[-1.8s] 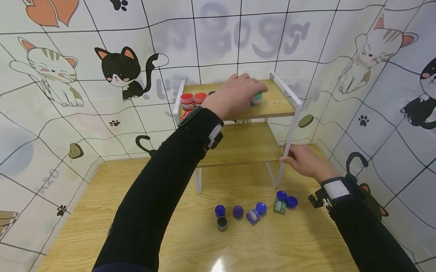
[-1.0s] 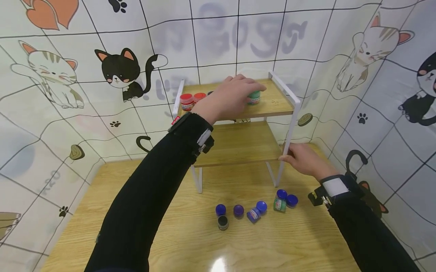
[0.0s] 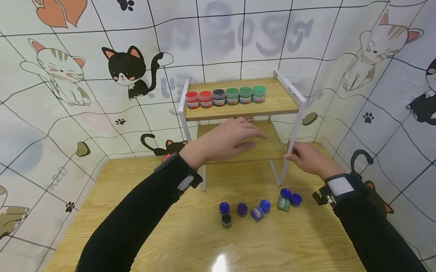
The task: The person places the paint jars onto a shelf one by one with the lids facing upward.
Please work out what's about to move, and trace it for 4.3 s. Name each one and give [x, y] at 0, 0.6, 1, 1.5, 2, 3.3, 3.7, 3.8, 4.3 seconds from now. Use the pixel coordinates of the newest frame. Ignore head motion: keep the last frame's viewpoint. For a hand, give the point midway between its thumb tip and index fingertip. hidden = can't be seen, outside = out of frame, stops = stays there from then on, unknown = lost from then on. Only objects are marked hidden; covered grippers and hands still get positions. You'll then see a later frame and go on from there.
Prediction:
left hand: [263, 142] [231, 169] [207, 176] [195, 169] [202, 162] stops
right hand: [289, 157] [289, 157] [288, 157] [294, 173] [278, 185] [227, 222] [226, 222] [226, 223] [221, 219]

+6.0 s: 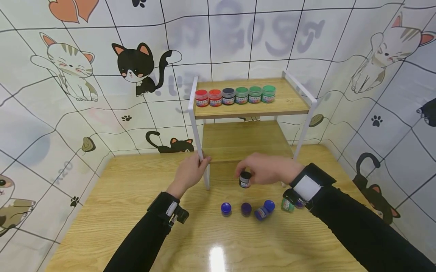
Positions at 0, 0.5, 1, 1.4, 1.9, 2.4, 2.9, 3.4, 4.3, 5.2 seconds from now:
black paint jar: [245, 180] [254, 168] [258, 155] [269, 132] [281, 105] [290, 95] [287, 93] [282, 94] stops
right hand: [245, 182] [257, 169] [259, 156] [266, 134] [280, 103] [290, 93] [286, 89] [282, 90] [282, 88] [275, 103]

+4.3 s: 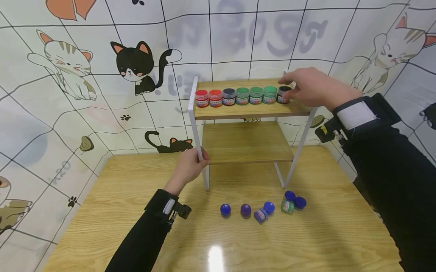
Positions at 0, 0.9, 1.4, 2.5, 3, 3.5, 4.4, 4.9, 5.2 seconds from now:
right hand: [283, 89] [276, 105] [259, 134] [230, 206] [228, 212] [230, 213] [226, 214] stops

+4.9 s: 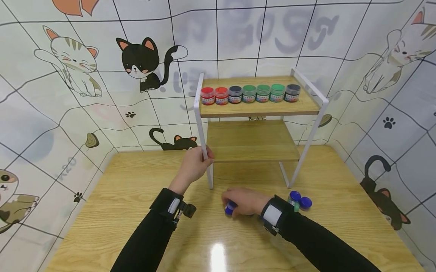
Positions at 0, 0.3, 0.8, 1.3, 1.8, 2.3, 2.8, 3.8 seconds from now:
blue paint jar: [230, 209] [230, 207] [230, 206] [230, 204] [231, 197] [231, 189] [230, 171] [218, 146]
right hand: [231, 212] [231, 210] [230, 209] [229, 207] [230, 199] [231, 191] [230, 173] [218, 145]

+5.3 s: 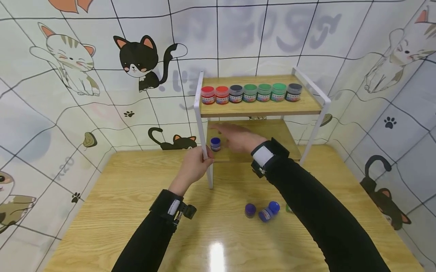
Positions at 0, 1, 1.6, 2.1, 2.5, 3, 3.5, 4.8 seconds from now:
right hand: [219, 135] [247, 162] [249, 187] [248, 207] [249, 212] [250, 209] [250, 206] [248, 205]

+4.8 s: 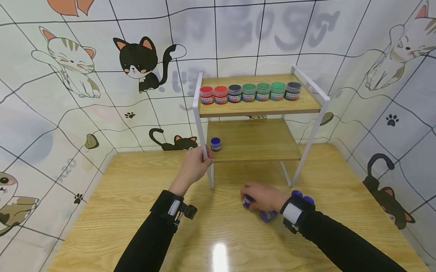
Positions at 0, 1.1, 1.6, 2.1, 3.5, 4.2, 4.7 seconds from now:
purple paint jar: [248, 202] [247, 199] [246, 192] [243, 182] [232, 146] [226, 144] [226, 143]
right hand: [249, 205] [249, 201] [247, 193] [244, 184] [230, 147] [225, 143] [224, 143]

